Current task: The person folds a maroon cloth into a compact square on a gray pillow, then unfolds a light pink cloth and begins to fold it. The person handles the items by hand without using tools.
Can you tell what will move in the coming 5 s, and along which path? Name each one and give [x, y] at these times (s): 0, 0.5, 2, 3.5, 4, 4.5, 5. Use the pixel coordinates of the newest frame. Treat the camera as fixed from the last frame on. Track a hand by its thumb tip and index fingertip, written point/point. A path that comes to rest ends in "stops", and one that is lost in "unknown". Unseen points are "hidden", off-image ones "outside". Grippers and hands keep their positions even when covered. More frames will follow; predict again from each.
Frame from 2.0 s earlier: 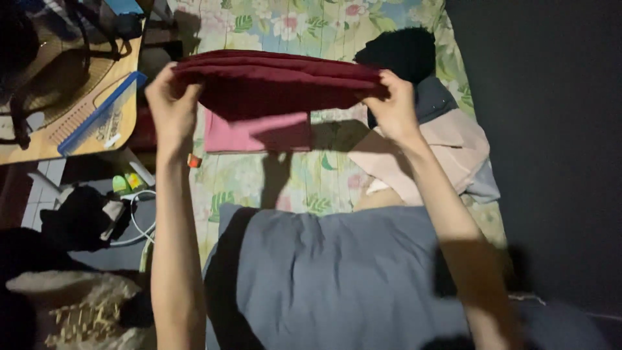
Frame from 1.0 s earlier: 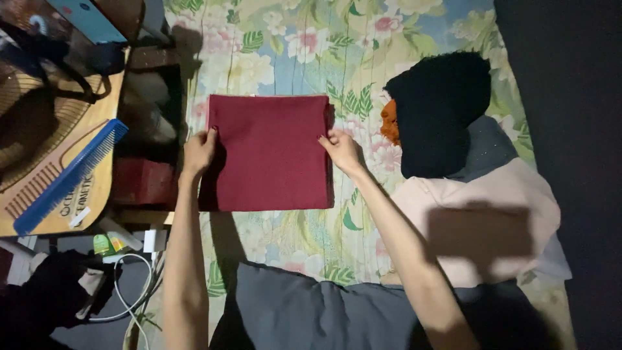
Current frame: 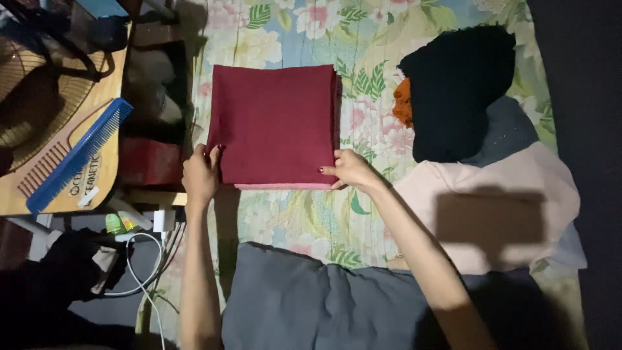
folded maroon cloth: [275, 125] [278, 145] stops
sheer light pink cloth: [488, 209] [488, 209] [461, 182] [390, 270] [383, 294] [398, 332] [403, 323]
left hand: [218, 147]/[212, 156] [291, 146]/[287, 125] [473, 263]/[502, 234] outside outside outside outside
right hand: [318, 169]/[325, 159] [303, 155]/[298, 126] [493, 272]/[498, 258] [514, 332]/[503, 324] outside outside outside

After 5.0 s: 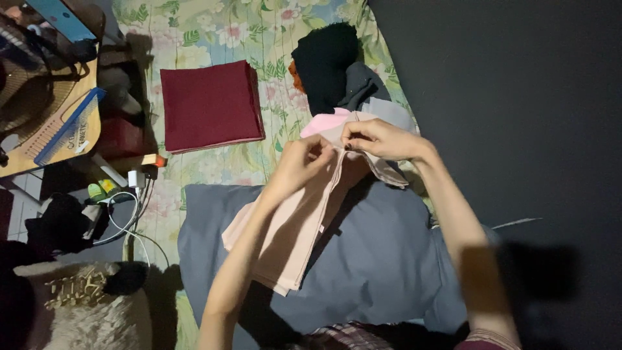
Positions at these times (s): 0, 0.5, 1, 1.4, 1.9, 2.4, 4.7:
sheer light pink cloth: [306, 196] [336, 177] [339, 133] [336, 124] [334, 148] [392, 147] [322, 55]
left hand: [337, 157]/[332, 156] [318, 170]/[325, 165] [216, 150]/[218, 140] [187, 137]/[180, 140] [208, 147]/[194, 121] [325, 204]/[313, 184] [239, 20]/outside
right hand: [347, 146]/[346, 148] [393, 95]/[387, 77] [519, 63]/[512, 59] [552, 40]/[543, 38] [460, 92]/[482, 51] [538, 12]/[500, 4] outside

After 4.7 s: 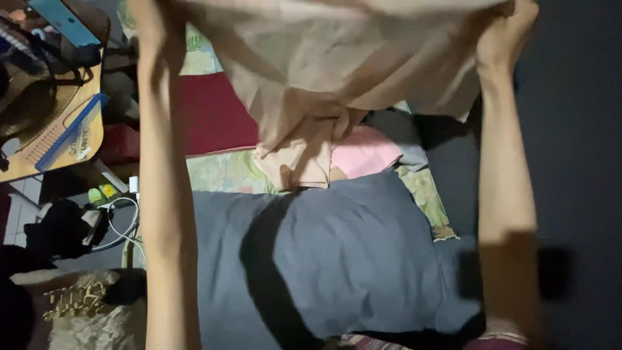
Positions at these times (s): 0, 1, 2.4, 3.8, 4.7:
sheer light pink cloth: [326, 68] [307, 159] [308, 198] [312, 218] [317, 218]
left hand: [243, 32]/outside [96, 208]/[112, 196] [131, 263]/[137, 268] [301, 254]/[296, 228] [243, 177]/[231, 174]
right hand: outside [477, 165]/[458, 150] [472, 192]/[465, 195] [329, 246]/[324, 218] [344, 166]/[345, 158]

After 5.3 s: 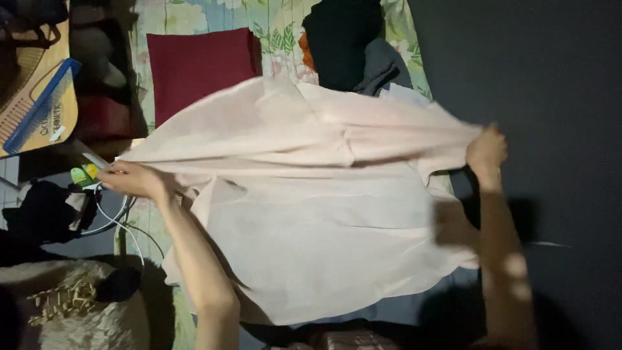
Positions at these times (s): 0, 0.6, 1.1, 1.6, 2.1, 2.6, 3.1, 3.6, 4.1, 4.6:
sheer light pink cloth: [316, 194] [321, 199] [319, 200] [320, 201] [319, 196] [313, 190] [305, 143] [313, 154] [312, 153] [303, 166]
left hand: [117, 169]/[117, 162] [275, 128]/[256, 110] [266, 132]/[263, 117] [279, 136]/[279, 134] [228, 118]/[223, 123] [202, 96]/[204, 108] [90, 30]/[84, 34] [297, 120]/[285, 111] [185, 111]/[187, 122] [304, 221]/[307, 200]
right hand: [481, 142]/[488, 136] [365, 122]/[375, 94] [391, 96]/[387, 91] [347, 114]/[346, 112] [357, 95]/[357, 95] [368, 71]/[362, 69] outside [307, 136]/[304, 121] [362, 125]/[362, 111] [316, 229]/[310, 206]

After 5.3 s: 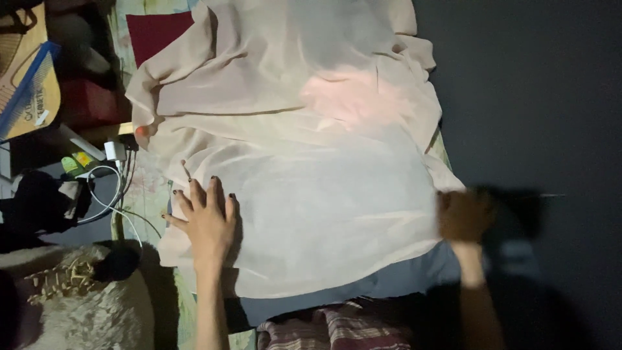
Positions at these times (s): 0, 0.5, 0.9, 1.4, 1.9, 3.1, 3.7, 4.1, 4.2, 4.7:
sheer light pink cloth: [301, 144] [296, 146] [293, 147] [290, 149] [300, 151] [291, 150] [302, 147] [304, 143] stops
left hand: [230, 200]/[217, 182] [396, 247]/[395, 237] [359, 177]/[370, 172] [355, 184]/[357, 171] [429, 238]/[432, 204] [170, 254]/[182, 260] [310, 197]/[321, 201] [311, 180]/[320, 163] [321, 179]/[330, 161] [340, 175]/[344, 165]
right hand: [438, 196]/[446, 204] [465, 181]/[476, 185] [377, 195]/[370, 189] [433, 189]/[432, 167] [516, 142]/[521, 130] [346, 176]/[336, 166] [338, 177]/[332, 165] [356, 156]/[367, 155] [354, 156]/[365, 155] [350, 163]/[363, 153]

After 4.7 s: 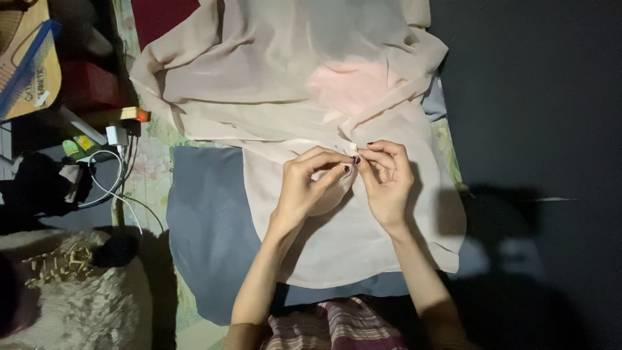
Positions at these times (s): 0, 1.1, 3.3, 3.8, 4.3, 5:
sheer light pink cloth: [313, 132] [321, 122] hidden [294, 108] [294, 135] [292, 138]
left hand: [347, 169]/[352, 160] [267, 90]/[264, 89] unknown
right hand: [358, 158]/[372, 148] [388, 161]/[393, 140] unknown

